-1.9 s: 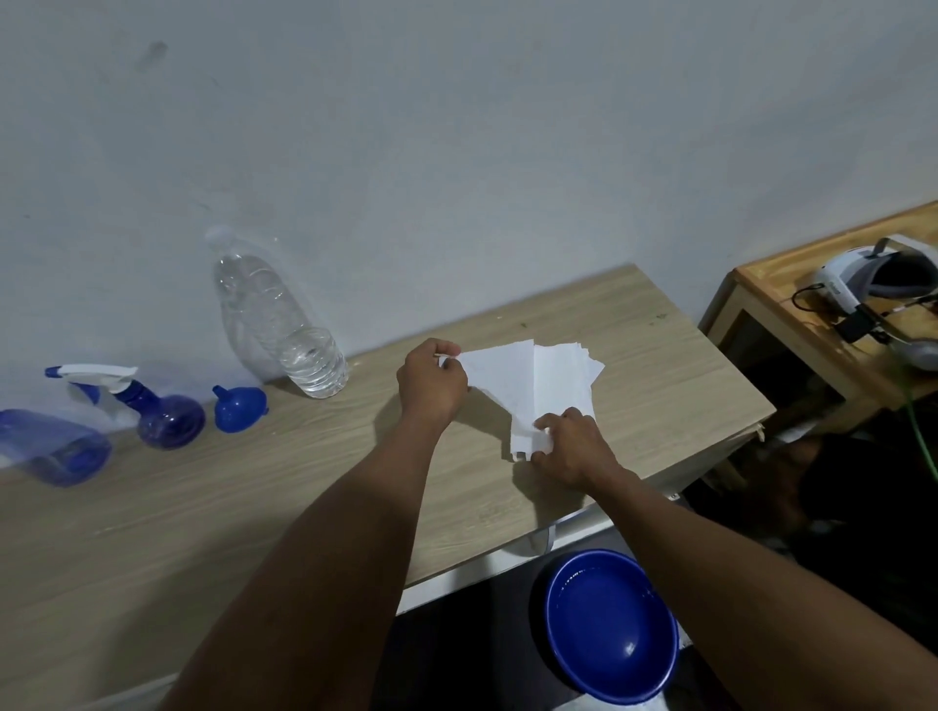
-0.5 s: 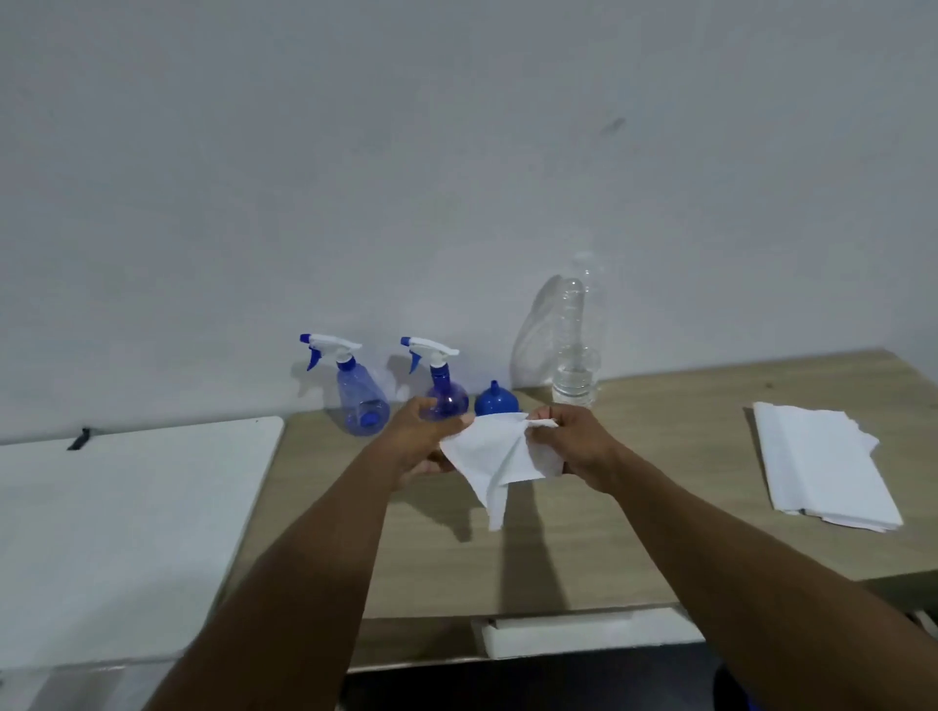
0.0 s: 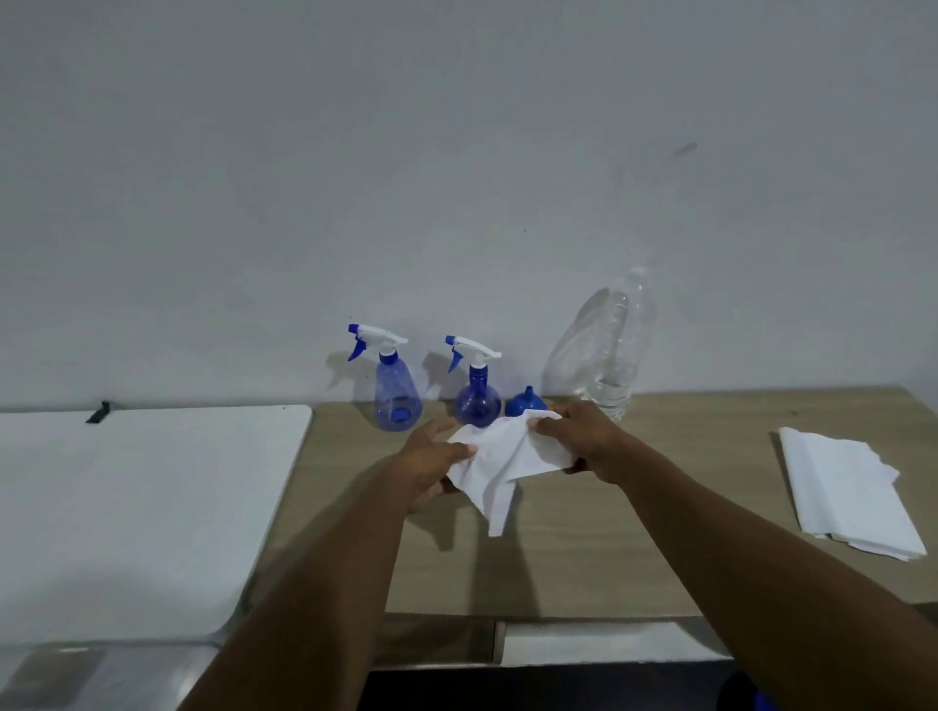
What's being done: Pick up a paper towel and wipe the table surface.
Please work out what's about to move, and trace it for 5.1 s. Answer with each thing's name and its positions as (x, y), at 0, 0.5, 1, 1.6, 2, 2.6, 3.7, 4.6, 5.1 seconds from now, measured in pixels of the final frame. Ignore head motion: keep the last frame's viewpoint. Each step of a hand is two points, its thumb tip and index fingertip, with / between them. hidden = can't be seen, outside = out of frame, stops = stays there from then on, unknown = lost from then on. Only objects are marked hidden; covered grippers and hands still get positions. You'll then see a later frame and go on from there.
white paper towel: (507, 457) (517, 471) (500, 488) (409, 463) (366, 452) (371, 483) (378, 446) (349, 448) (309, 456)
left hand: (475, 452)/(460, 429) (502, 446)/(477, 441) (430, 459)/(395, 448) (369, 449)/(364, 441) (308, 445)/(314, 441) (313, 467)/(312, 468) (312, 500)/(325, 467) (276, 488)/(276, 462) (264, 482)/(265, 459)
right hand: (530, 421)/(533, 426) (541, 437)/(557, 444) (530, 453)/(545, 449) (428, 425)/(447, 426) (389, 431)/(413, 429) (400, 466)/(405, 465) (362, 479)/(372, 466) (339, 483)/(347, 460) (281, 502)/(301, 466)

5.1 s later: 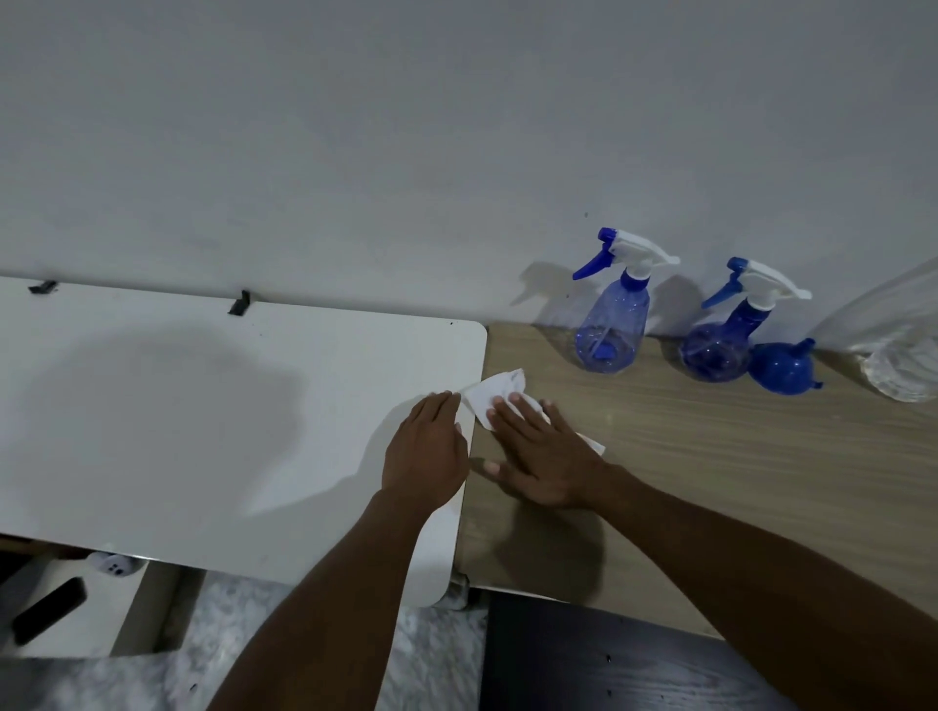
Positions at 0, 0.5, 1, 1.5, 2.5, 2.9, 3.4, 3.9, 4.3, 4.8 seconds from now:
white paper towel: (510, 402) (530, 374) (578, 375) (771, 416) outside (685, 495) (515, 454) (537, 526) (855, 533) outside
left hand: (457, 427)/(451, 395) (469, 423)/(461, 391) (512, 440)/(504, 403) (682, 469)/(666, 435) (678, 515)/(673, 534) (476, 471)/(476, 496) (404, 480)/(403, 506) (498, 527)/(497, 550) (759, 567)/(745, 595) (850, 595)/(820, 629)
right hand: (489, 461)/(492, 408) (498, 415)/(513, 371) (559, 426)/(556, 386) (776, 425)/(751, 421) (828, 520)/(901, 531) (580, 477)/(647, 473) (484, 501)/(495, 445) (542, 618)/(528, 535) (842, 621)/(833, 537) outside

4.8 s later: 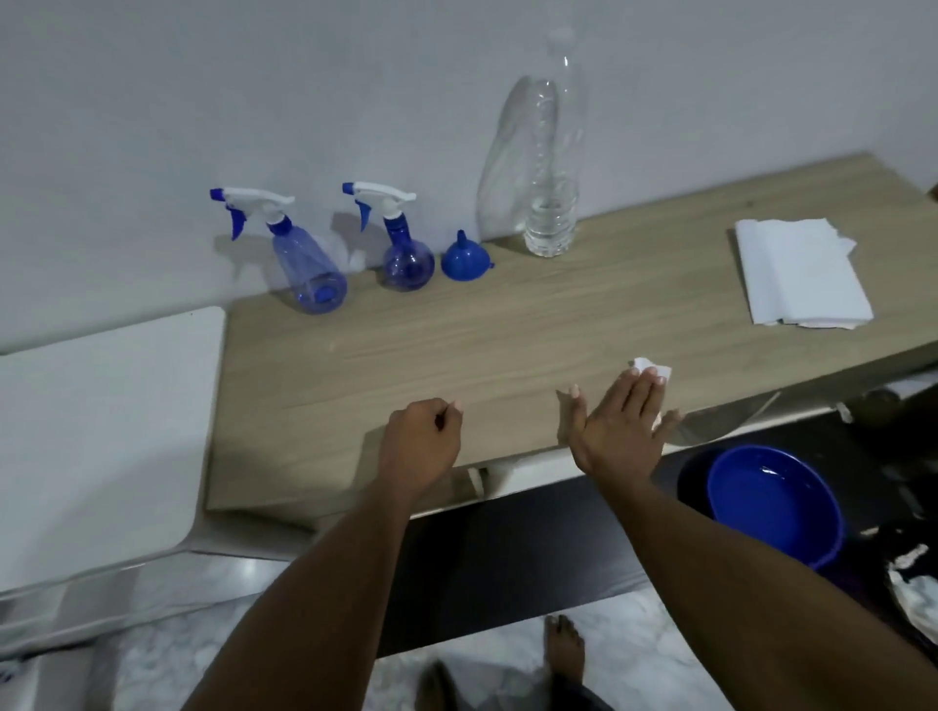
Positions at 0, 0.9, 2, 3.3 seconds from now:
white paper towel: (651, 374) (368, 408) (305, 477) outside
left hand: (454, 401)/(450, 434) (162, 491)/(172, 499) (220, 522)/(229, 507) outside
right hand: (580, 391)/(637, 377) (313, 435)/(367, 409) (336, 491)/(307, 479) outside

